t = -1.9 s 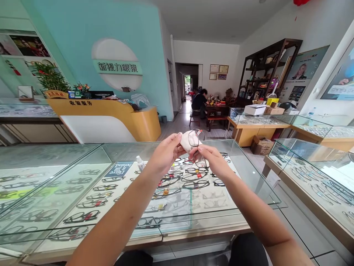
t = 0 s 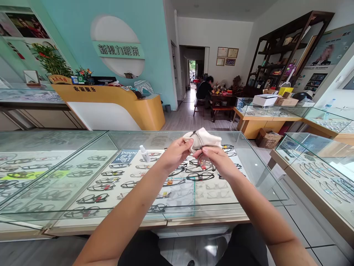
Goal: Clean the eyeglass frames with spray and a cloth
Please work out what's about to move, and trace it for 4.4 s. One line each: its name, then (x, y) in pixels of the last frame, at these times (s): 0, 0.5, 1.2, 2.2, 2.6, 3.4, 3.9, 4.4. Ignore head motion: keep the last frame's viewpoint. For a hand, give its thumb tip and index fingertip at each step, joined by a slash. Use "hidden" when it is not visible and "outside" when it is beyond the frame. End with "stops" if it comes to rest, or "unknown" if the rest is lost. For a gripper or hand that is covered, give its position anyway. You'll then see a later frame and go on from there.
clear gray-framed eyeglasses: (200, 149) (197, 137) (194, 128) (199, 126) (195, 128) stops
cream cleaning cloth: (204, 139) (195, 129) (192, 119) (195, 123) stops
left hand: (197, 140)/(196, 145) (196, 130)/(187, 128) (192, 121)/(183, 120) (198, 120)/(198, 124) (196, 118)/(194, 125) (191, 116)/(192, 124) (196, 120)/(192, 125) (199, 125)/(194, 125)
right hand: (201, 149)/(193, 158) (198, 133)/(192, 143) (194, 125)/(189, 136) (199, 125)/(194, 136) (195, 130)/(193, 141) (196, 129)/(194, 137) (195, 131)/(192, 140) (197, 129)/(194, 138)

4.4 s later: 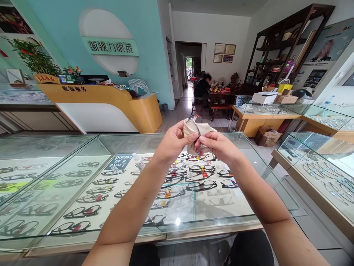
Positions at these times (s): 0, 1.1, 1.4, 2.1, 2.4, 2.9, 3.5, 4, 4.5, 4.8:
clear gray-framed eyeglasses: (199, 136) (196, 137) (197, 137) (198, 137) (202, 136) (202, 136) (203, 134) (205, 134) (211, 123) (207, 126)
cream cleaning cloth: (196, 132) (196, 131) (197, 131) (197, 132) (198, 131) (197, 133) (200, 130) (198, 131) (208, 152) (202, 148)
left hand: (202, 134)/(195, 132) (188, 121)/(191, 127) (188, 121)/(191, 128) (197, 125)/(194, 128) (204, 131)/(195, 129) (199, 131)/(197, 128) (200, 130)/(199, 124) (188, 119)/(193, 124) (205, 133)/(207, 143) (203, 131)/(208, 133)
right hand: (199, 138)/(196, 147) (196, 136)/(193, 146) (196, 137)/(193, 147) (198, 135)/(196, 146) (201, 133)/(198, 145) (202, 133)/(199, 145) (203, 132)/(200, 144) (207, 129)/(204, 140) (215, 120)/(207, 127) (209, 125)/(200, 130)

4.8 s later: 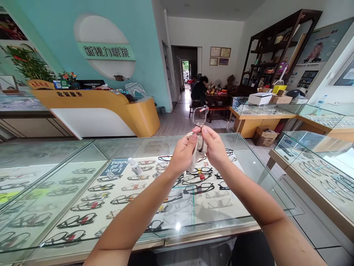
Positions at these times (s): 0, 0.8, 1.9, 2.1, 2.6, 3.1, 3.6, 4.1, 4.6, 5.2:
left hand: (197, 134)/(203, 136) (206, 140)/(205, 133) (193, 131)/(198, 132) (197, 134)/(201, 138) (195, 131)/(200, 136) (194, 130)/(199, 133) (195, 133)/(201, 133) (195, 135)/(200, 134) (195, 135)/(200, 135) (200, 143)/(202, 136)

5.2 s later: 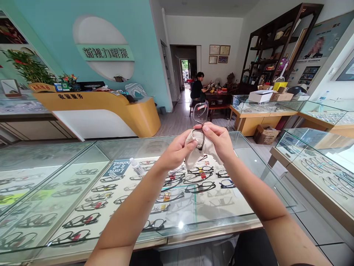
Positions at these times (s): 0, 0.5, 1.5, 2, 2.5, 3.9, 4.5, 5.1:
clear gray-framed eyeglasses: (201, 125) (202, 125) (202, 131) (214, 152) (201, 178) (196, 116) (196, 117) (198, 121)
cream cleaning cloth: (198, 147) (200, 147) (194, 157) (113, 207) (92, 222) (98, 218) stops
left hand: (200, 142)/(202, 135) (201, 139)/(204, 135) (186, 145)/(195, 150) (103, 188)/(102, 191) (106, 195)/(95, 190) (190, 128)/(162, 104) (195, 127)/(176, 114) unknown
right hand: (201, 128)/(196, 132) (202, 127)/(197, 130) (206, 131)/(200, 133) (224, 153)/(218, 160) (217, 176)/(218, 192) (210, 132)/(224, 105) (204, 126)/(213, 113) (207, 129)/(215, 123)

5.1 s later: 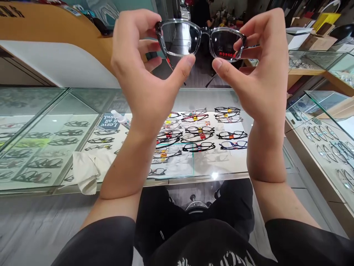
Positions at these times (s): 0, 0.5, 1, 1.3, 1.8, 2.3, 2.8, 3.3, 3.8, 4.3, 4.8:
clear gray-framed eyeglasses: (202, 40) (187, 38) (197, 27) (193, 23) (188, 36) (189, 37) (196, 42) (185, 43) (182, 42) (186, 43) (189, 44)
right hand: (217, 65)/(237, 49) (206, 63)/(217, 45) (213, 50)/outside (212, 53)/outside (203, 57)/(214, 15) (204, 59)/(223, 22) (207, 58)/(233, 7) (198, 62)/(215, 27) (197, 65)/(213, 34) (226, 52)/(232, 19) (238, 38)/(213, 29)

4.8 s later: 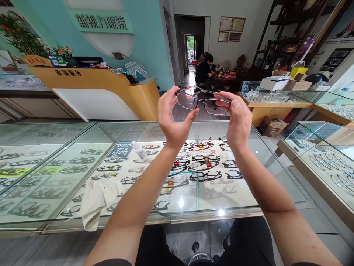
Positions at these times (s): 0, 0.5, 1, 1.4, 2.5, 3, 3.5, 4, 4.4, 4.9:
clear gray-framed eyeglasses: (202, 101) (200, 101) (206, 111) (210, 121) (238, 127) (242, 143) (238, 149) (237, 150) (236, 151) (234, 150)
left hand: (198, 110)/(177, 86) (195, 114)/(175, 86) (203, 121)/(191, 92) (210, 131)/(204, 101) (237, 135)/(234, 139) (241, 142)/(235, 142) (238, 150)/(233, 148) (238, 153)/(233, 152) (236, 151)/(232, 150) (234, 147)/(232, 146)
right hand: (234, 100)/(218, 93) (233, 102)/(214, 98) (220, 111)/(214, 112) (215, 122)/(214, 124) (240, 140)/(234, 139) (266, 127)/(274, 142) (262, 130)/(272, 141) stops

